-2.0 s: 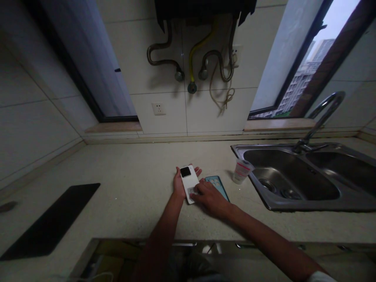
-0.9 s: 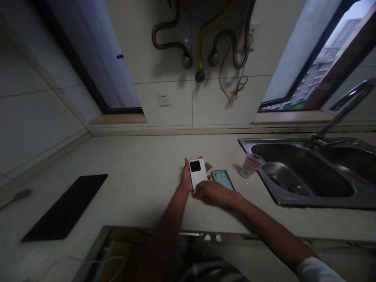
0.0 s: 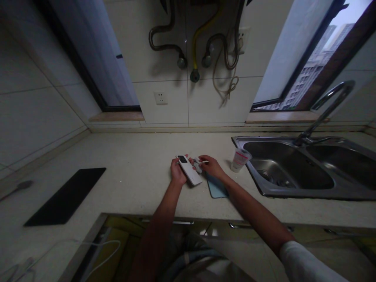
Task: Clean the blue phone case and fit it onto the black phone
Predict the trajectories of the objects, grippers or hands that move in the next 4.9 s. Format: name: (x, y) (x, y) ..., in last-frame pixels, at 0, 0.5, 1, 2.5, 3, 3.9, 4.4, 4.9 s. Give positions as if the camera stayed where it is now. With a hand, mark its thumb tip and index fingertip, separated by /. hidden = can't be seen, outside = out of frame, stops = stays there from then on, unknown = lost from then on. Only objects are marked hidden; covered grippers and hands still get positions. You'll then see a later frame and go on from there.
smartphone with black screen and white back: (189, 170) (187, 166) (200, 170) (224, 187) (222, 182) (219, 175) (216, 173) (219, 172)
blue phone case: (216, 185) (216, 185) (216, 185) (213, 180) (220, 174) (218, 177) (215, 175) (219, 174)
left hand: (179, 157)/(186, 155) (181, 154)/(184, 155) (197, 162)/(195, 158) (209, 167)/(213, 163) (209, 167)/(210, 168) (208, 167)/(206, 165) (204, 165)/(203, 164) (209, 165)/(205, 163)
right hand: (201, 164)/(198, 158) (197, 160)/(194, 157) (205, 175)/(202, 175) (234, 195)/(230, 187) (233, 189)/(228, 180) (229, 179)/(228, 173) (230, 176)/(229, 175) (233, 176)/(231, 176)

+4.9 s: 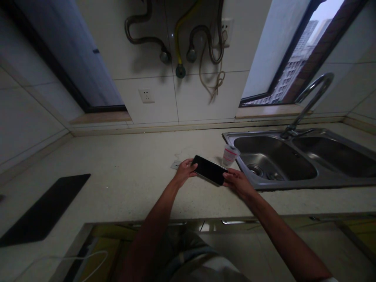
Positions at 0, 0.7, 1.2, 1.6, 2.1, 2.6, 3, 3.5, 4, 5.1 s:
smartphone with black screen and white back: (209, 171) (208, 171) (206, 167) (210, 165) (200, 175) (167, 182) stops
blue phone case: (209, 172) (208, 172) (206, 169) (210, 166) (200, 176) (167, 183) stops
small white cleaning wipe: (175, 164) (175, 164) (175, 164) (175, 164) (175, 164) (175, 164) (175, 164) (180, 167) (203, 170) (207, 174)
left hand: (199, 165)/(195, 162) (202, 166)/(197, 161) (200, 164)/(195, 161) (204, 167)/(199, 159) (198, 165)/(200, 163) (170, 173)/(163, 169) (169, 174)/(163, 169) (169, 173)/(162, 165) (174, 177)/(163, 168) (157, 182)/(152, 191)
right hand: (222, 174)/(221, 174) (223, 174)/(223, 175) (219, 176)/(216, 171) (218, 176)/(218, 173) (214, 192)/(210, 200) (207, 189)/(203, 189) (191, 176)/(188, 169) (188, 168)/(186, 168) (209, 168)/(214, 176) (206, 185)/(212, 191)

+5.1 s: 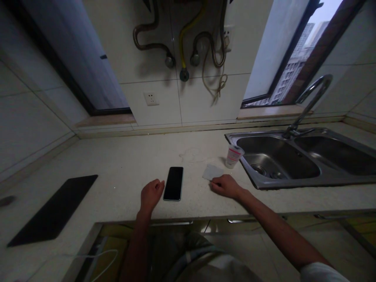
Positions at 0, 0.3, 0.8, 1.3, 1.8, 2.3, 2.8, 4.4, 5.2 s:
smartphone with black screen and white back: (174, 183) (174, 183) (174, 183) (176, 181) (175, 176) (181, 176) (185, 178) (188, 178) (188, 178)
blue phone case: (174, 184) (174, 184) (174, 184) (177, 182) (177, 175) (181, 176) (185, 179) (189, 178) (190, 178)
left hand: (163, 182)/(159, 191) (162, 184)/(158, 194) (161, 184)/(158, 194) (183, 179)/(170, 172) (178, 169)/(168, 161) (187, 169)/(173, 159) (192, 174)/(174, 159) (183, 167)/(178, 162) (182, 167)/(179, 163)
right hand: (211, 185)/(217, 190) (212, 182)/(220, 188) (210, 187)/(219, 194) (209, 188)/(217, 195) (209, 188)/(216, 195) (208, 188)/(215, 195) (208, 188)/(215, 195) (197, 196)/(196, 194) (197, 195)/(197, 194)

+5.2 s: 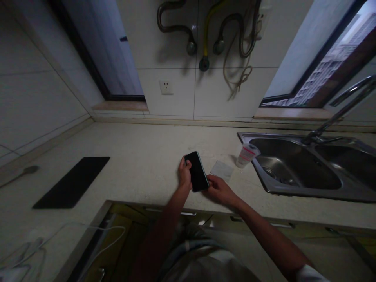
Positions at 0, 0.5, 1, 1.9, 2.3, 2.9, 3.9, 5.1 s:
smartphone with black screen and white back: (197, 172) (197, 172) (197, 173) (199, 173) (197, 173) (199, 173) (201, 163) (196, 166)
blue phone case: (198, 172) (198, 172) (198, 173) (200, 173) (199, 173) (200, 173) (202, 163) (196, 165)
left hand: (191, 160)/(189, 155) (191, 160)/(188, 155) (192, 159)/(191, 155) (195, 160)/(194, 157) (193, 159)/(193, 156) (194, 159)/(192, 155) (213, 176)/(198, 157) (203, 179)/(203, 170)
right hand: (204, 189)/(204, 187) (204, 191)/(206, 184) (205, 190)/(202, 183) (205, 188)/(202, 184) (206, 185)/(206, 183) (207, 190)/(205, 182) (211, 181)/(209, 176) (203, 182)/(199, 167)

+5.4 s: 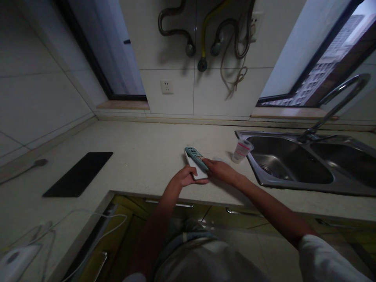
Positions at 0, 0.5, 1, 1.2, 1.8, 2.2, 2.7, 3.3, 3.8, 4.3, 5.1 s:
smartphone with black screen and white back: (196, 168) (190, 161) (183, 161) (183, 162) (181, 162) (181, 163) (180, 164) (178, 164) (176, 166) stops
blue phone case: (197, 160) (216, 159) (215, 164) (214, 164) (208, 165) (207, 167) (206, 170) (209, 174) stops
clear plastic cup with pink label: (241, 151) (241, 151) (241, 151) (241, 151) (241, 151) (241, 151) (241, 151) (243, 151) (237, 146) (220, 149) (219, 151)
left hand: (197, 176)/(203, 165) (193, 168)/(198, 163) (188, 167)/(178, 156) (190, 168)/(179, 158) (187, 168)/(178, 159) (186, 168)/(176, 159) (186, 168)/(176, 162) (184, 167)/(176, 158) (221, 152)/(214, 145) (209, 144)/(211, 148) (202, 147)/(206, 149)
right hand: (208, 173)/(200, 162) (226, 159)/(227, 156) (219, 168)/(224, 162) (218, 170)/(222, 163) (216, 173)/(216, 166) (215, 174)/(215, 166) (216, 177)/(214, 170) (243, 159)/(251, 150) (234, 145)/(232, 145) (222, 147)/(221, 143) (221, 150)/(219, 146)

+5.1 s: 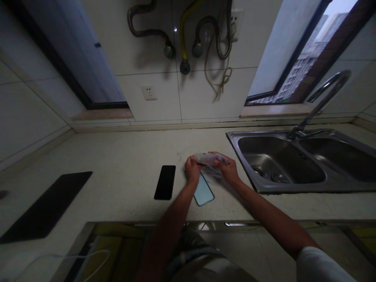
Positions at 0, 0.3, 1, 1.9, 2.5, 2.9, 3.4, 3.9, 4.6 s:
clear plastic cup with pink label: (210, 160) (210, 159) (212, 159) (212, 158) (213, 159) (213, 160) (218, 159) (222, 160) (223, 168)
left hand: (193, 156)/(197, 158) (193, 156)/(198, 160) (194, 153)/(197, 159) (202, 155)/(201, 153) (199, 154)/(199, 152) (196, 155)/(199, 153) (203, 155)/(204, 156) (212, 165)/(211, 161) (225, 187)/(223, 173)
right hand: (213, 161)/(210, 154) (214, 159)/(211, 155) (218, 157)/(215, 154) (222, 156)/(215, 153) (221, 160)/(214, 156) (221, 158)/(214, 156) (227, 154)/(223, 157) (231, 152)/(230, 156) (229, 153)/(220, 158)

